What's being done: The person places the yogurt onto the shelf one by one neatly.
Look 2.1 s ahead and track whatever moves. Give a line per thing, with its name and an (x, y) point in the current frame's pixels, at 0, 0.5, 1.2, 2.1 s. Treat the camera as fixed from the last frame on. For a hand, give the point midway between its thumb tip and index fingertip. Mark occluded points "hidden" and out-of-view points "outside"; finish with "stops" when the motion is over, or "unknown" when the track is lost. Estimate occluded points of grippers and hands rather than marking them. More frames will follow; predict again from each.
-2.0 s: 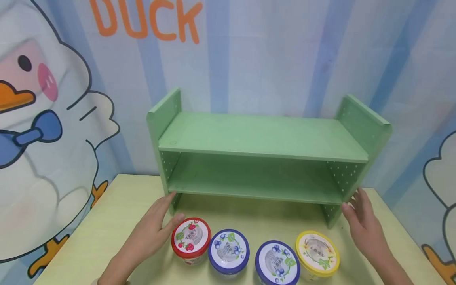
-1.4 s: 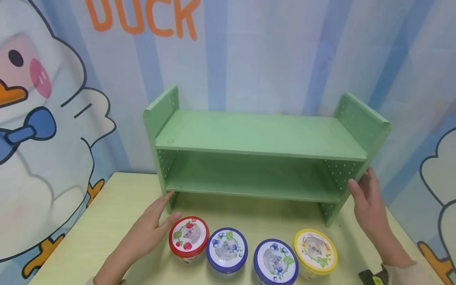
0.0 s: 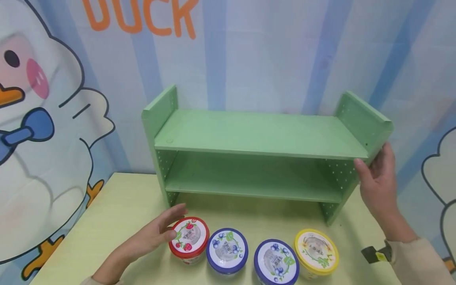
left hand: (187, 211) (188, 215) (188, 218) (191, 219)
right hand: (354, 146) (357, 137) (365, 118) (357, 115)

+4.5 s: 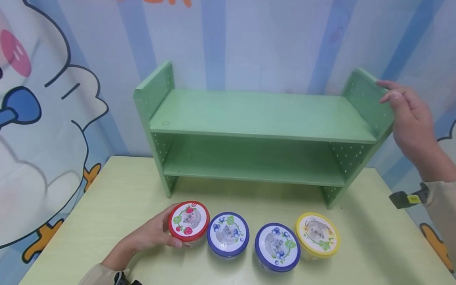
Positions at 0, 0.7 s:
red-lidded strawberry yogurt cup: (190, 224) (185, 216)
left hand: (190, 216) (186, 206)

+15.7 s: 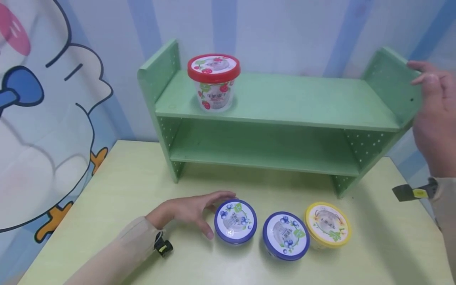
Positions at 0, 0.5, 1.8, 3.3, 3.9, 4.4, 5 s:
blue-lidded blueberry yogurt cup: (235, 222) (235, 222) (234, 217) (220, 183) (216, 171) (214, 165) (211, 156)
left hand: (225, 209) (228, 214) (227, 210) (217, 181) (212, 170) (211, 165) (206, 156)

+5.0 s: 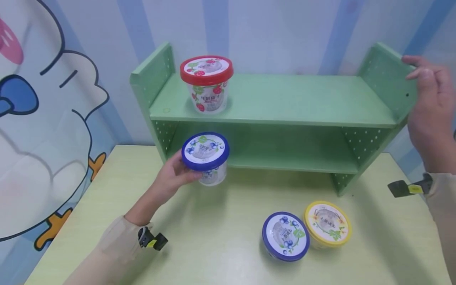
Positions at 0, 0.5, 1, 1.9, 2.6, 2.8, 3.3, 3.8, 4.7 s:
blue-lidded blueberry yogurt cup: (207, 158) (205, 152) (204, 147) (206, 143) (208, 142) stops
left hand: (203, 158) (202, 153) (200, 147) (203, 143) (205, 140) stops

